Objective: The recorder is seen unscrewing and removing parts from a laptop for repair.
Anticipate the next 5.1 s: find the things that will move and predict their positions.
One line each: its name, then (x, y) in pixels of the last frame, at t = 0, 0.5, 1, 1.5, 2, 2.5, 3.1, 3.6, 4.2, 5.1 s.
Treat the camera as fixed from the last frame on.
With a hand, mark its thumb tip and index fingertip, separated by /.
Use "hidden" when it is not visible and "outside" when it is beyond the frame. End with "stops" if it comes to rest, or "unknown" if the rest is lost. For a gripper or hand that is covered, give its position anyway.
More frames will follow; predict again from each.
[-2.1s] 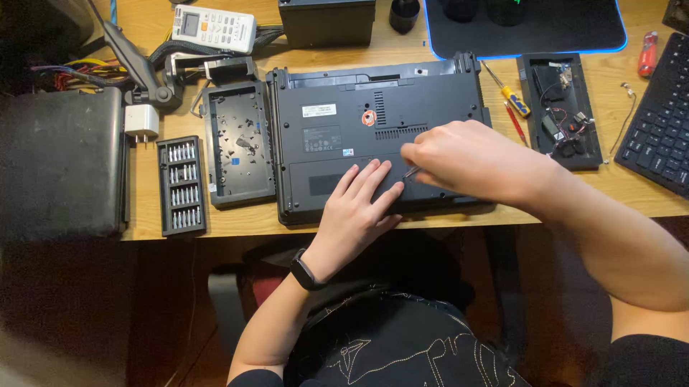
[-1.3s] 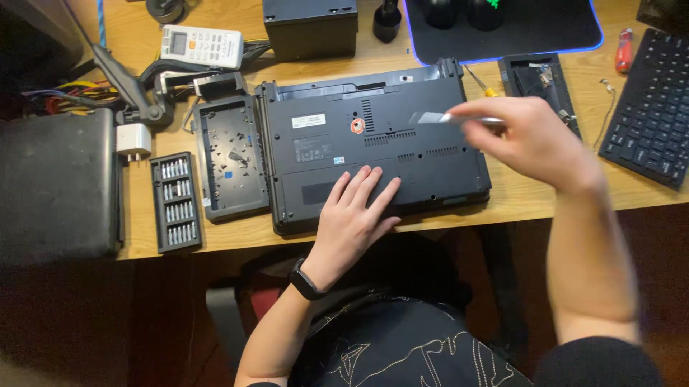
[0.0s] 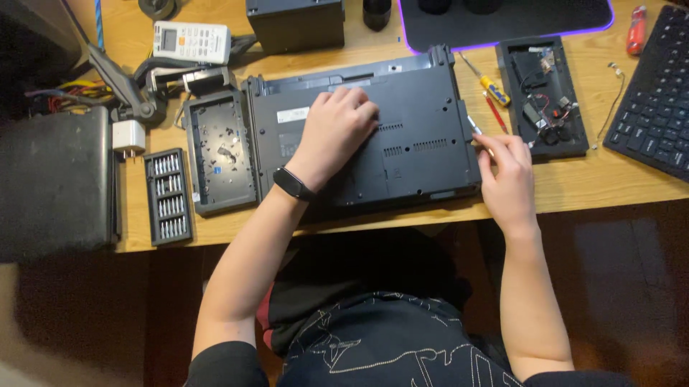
silver HP laptop with black underside: (363, 140) (363, 140) (363, 140) (368, 143) (371, 155) (369, 160) stops
silver precision screwdriver: (476, 129) (475, 130) (480, 145) (488, 153) stops
left hand: (374, 125)/(370, 117) (406, 177)/(387, 133) (308, 232)/(287, 196) (286, 238)/(272, 210) (313, 243)/(294, 216) (359, 243)/(359, 201) (339, 247)/(344, 216) (393, 229)/(408, 200) (358, 240)/(364, 203) (319, 247)/(313, 210)
right hand: (482, 152)/(477, 136) (482, 153)/(477, 139) (478, 191)/(474, 173) (480, 203)/(478, 179) (459, 226)/(468, 194) (382, 239)/(376, 214) (430, 236)/(423, 212) (426, 225)/(419, 204) (434, 232)/(433, 200) outside

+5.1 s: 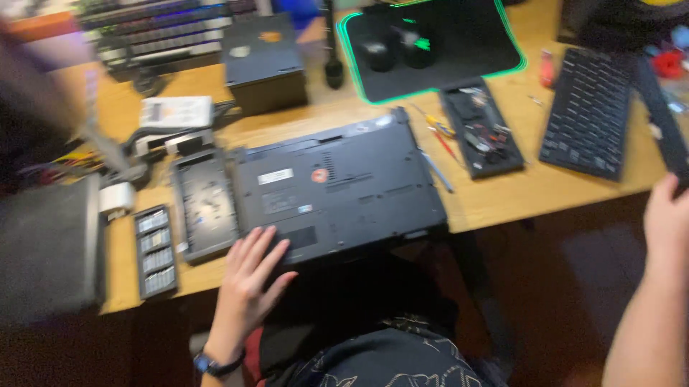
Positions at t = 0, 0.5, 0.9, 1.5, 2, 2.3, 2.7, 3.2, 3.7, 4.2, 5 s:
long black laptop battery: (662, 118) (660, 123) (656, 107) (517, 128) (321, 204) (314, 202) (313, 176) (324, 166) (310, 130) (310, 124) (313, 125)
left hand: (293, 274)/(284, 239) (307, 242)/(311, 218) (327, 230)/(328, 202) (324, 227)/(326, 202) (287, 219)/(284, 195) (286, 229)/(284, 198) (289, 195)/(286, 168) (230, 141)/(231, 126) (244, 132)/(251, 136) (246, 135)/(251, 133) (246, 141)/(250, 134)
right hand: (674, 181)/(688, 169) (667, 166)/outside (646, 140)/(677, 123) (533, 164)/(544, 135) (361, 215)/(340, 188) (350, 212)/(329, 182) (329, 194)/(319, 161) (371, 179)/(361, 152) (356, 137)/(348, 114) (355, 124)/(345, 102) (373, 101)/(368, 99)

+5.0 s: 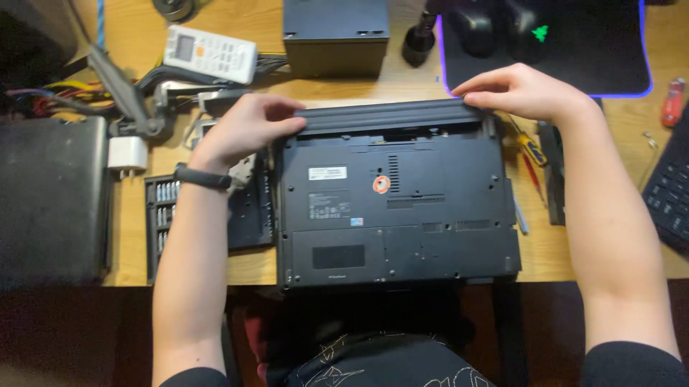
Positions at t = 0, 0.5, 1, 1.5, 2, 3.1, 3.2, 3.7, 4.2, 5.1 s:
silver HP laptop with black underside: (396, 199) (396, 199) (396, 199) (396, 199) (396, 199) (396, 199) (399, 214) (424, 232) (466, 239) (447, 157)
long black laptop battery: (385, 116) (387, 122) (395, 125) (395, 128) (386, 137) (386, 137) (392, 144) (415, 154) (447, 156) hidden
left hand: (302, 125)/(304, 112) (302, 125)/(305, 112) (306, 113)/(303, 114) (300, 110)/(299, 122) (390, 267)/(381, 221) (393, 297)/(410, 270) (396, 306)/(412, 279) (430, 334)/(448, 298) (473, 345)/(493, 319) (414, 337)/(379, 317)
right hand: (468, 102)/(457, 95) (476, 118)/(466, 108) (478, 102)/(466, 104) (484, 97)/(470, 111) (468, 221)/(473, 190) (471, 273)/(436, 275) (470, 276)/(434, 275) (497, 295)/(489, 260) (562, 309)/(531, 277) (446, 286)/(456, 217)

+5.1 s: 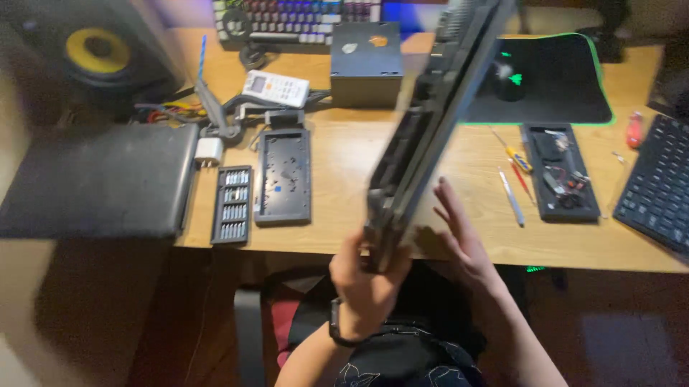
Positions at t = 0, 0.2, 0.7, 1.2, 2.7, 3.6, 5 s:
silver HP laptop with black underside: (431, 124) (464, 128) (402, 186) (398, 195) (395, 182) (405, 189) (405, 189)
silver precision screwdriver: (511, 197) (511, 197) hidden hidden (500, 173) (506, 182) (436, 284)
black screwdriver bit case: (231, 204) (231, 204) (231, 204) (231, 204) (231, 204) (225, 198) (406, 275)
left hand: (407, 246)/(381, 228) (426, 245)/(388, 205) (386, 248)/(386, 242) (381, 248)/(383, 241) (386, 239)/(407, 251) (232, 220)/(196, 214) (391, 271)/(404, 261)
right hand: (437, 234)/(445, 186) (458, 231)/(464, 184) (442, 210)/(443, 182) (437, 200)/(438, 173) (500, 181)/(505, 178) (503, 190)/(530, 169) (450, 276)/(464, 241)

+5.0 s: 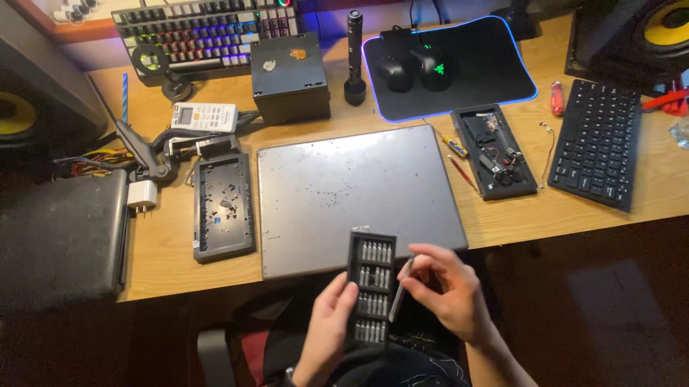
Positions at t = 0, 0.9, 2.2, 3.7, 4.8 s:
silver precision screwdriver: (401, 290) (380, 285) (165, 231) (180, 222) (180, 222)
black screwdriver bit case: (371, 286) (391, 296) (181, 247) (193, 221) (193, 221)
black Dell laptop: hidden hidden hidden (81, 231) (58, 278)
left hand: (352, 286)/(366, 273) (383, 309)/(379, 279) (165, 248)/(156, 238) outside/(3, 300) (30, 367)/outside
right hand: (408, 281)/(414, 244) (372, 278)/(381, 259) (472, 188)/(481, 190) (380, 246)/(382, 238) (134, 267)/(143, 232)

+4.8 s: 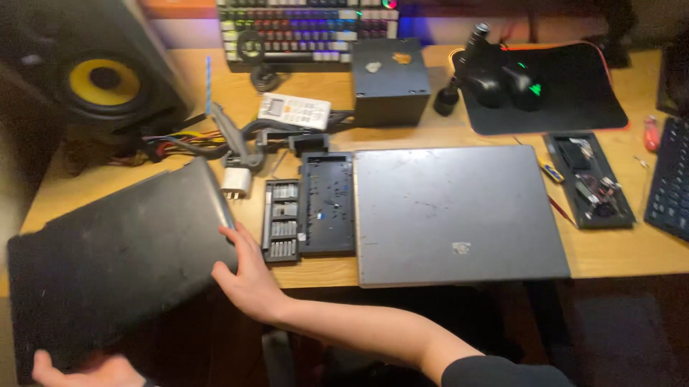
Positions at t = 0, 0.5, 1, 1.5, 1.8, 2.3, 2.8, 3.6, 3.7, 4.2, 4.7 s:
silver HP laptop with black underside: (456, 215) (456, 215) (456, 215) (456, 215) (456, 215) (361, 210) (360, 213) (365, 204) (367, 204) (373, 209) (377, 210)
black Dell laptop: (121, 263) (174, 273) (337, 241) (507, 213) (498, 219) (509, 212) (506, 219) (503, 220) (507, 219) (513, 220) (532, 221)
right hand: (218, 266)/(225, 228) (218, 303)/(234, 243) (491, 250)/(462, 249) (623, 247)/(586, 225) (612, 244)/(576, 226) (623, 238)/(581, 217) (624, 249)/(582, 225) (600, 272)/(598, 256) (611, 266)/(602, 243) (593, 258)/(582, 236) (645, 258)/(643, 238)

